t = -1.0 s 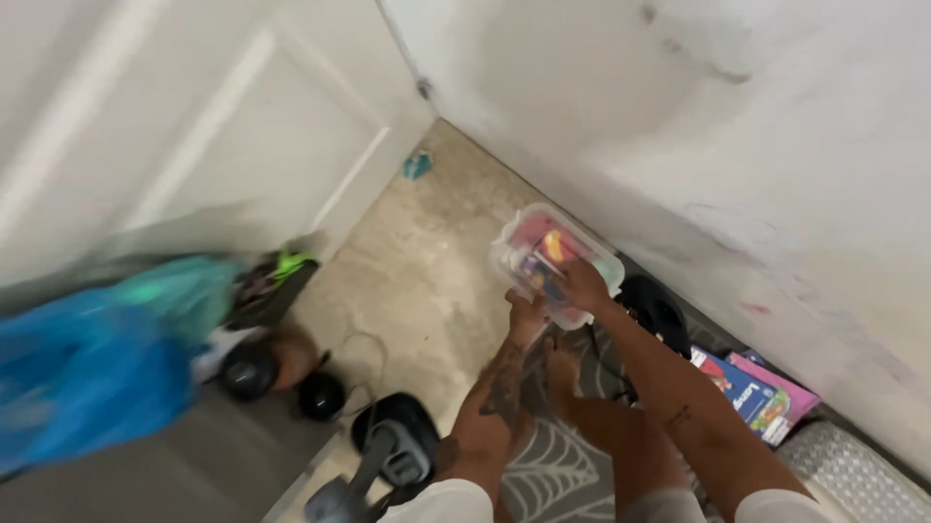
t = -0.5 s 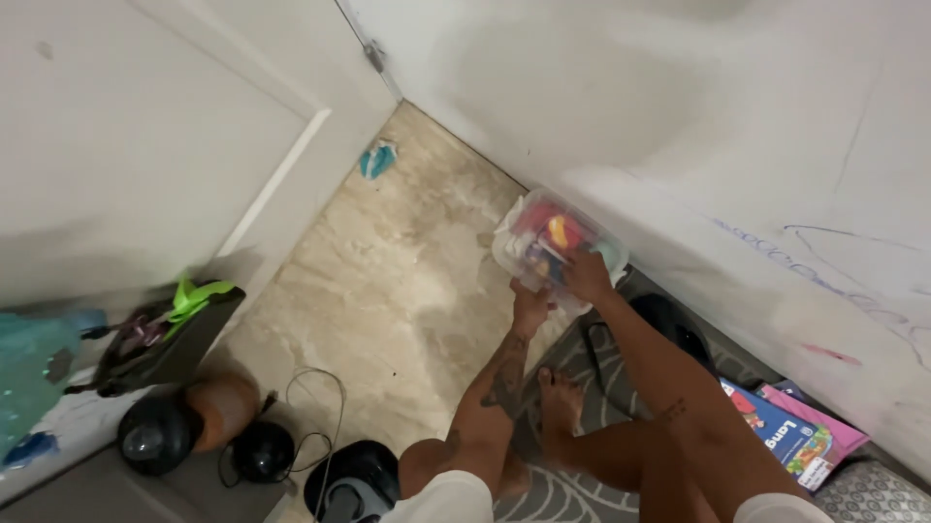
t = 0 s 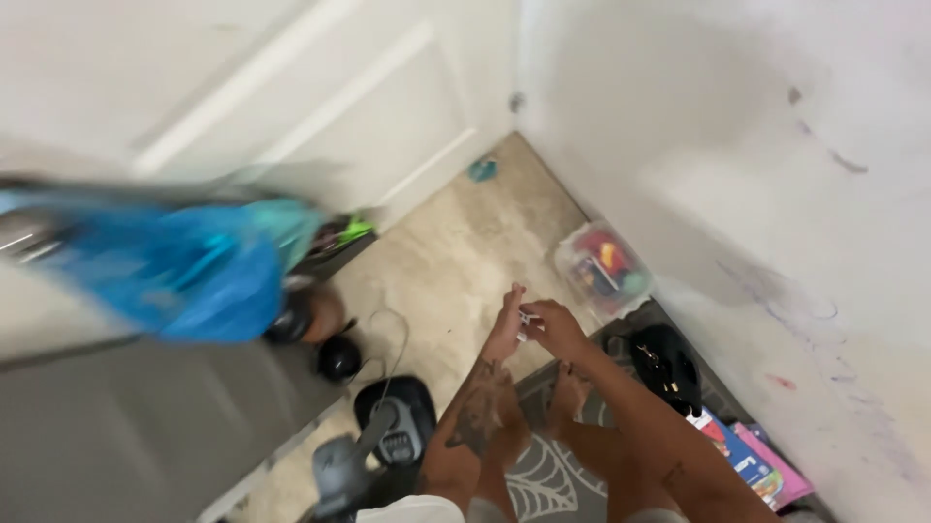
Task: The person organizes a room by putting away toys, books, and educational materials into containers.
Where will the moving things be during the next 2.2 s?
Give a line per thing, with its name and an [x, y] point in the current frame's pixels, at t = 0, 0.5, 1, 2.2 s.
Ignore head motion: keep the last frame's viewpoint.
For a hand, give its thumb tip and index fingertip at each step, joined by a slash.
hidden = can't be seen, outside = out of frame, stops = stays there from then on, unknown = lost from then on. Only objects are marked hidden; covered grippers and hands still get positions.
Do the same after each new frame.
small white paper scrap: [524, 324] [118, 300] [130, 310] hidden
left hand: [515, 285]/[527, 288] [263, 385]/[309, 353] outside/[307, 516] outside
right hand: [523, 327]/[518, 308] [123, 310]/[120, 289] [277, 390]/[285, 368] outside

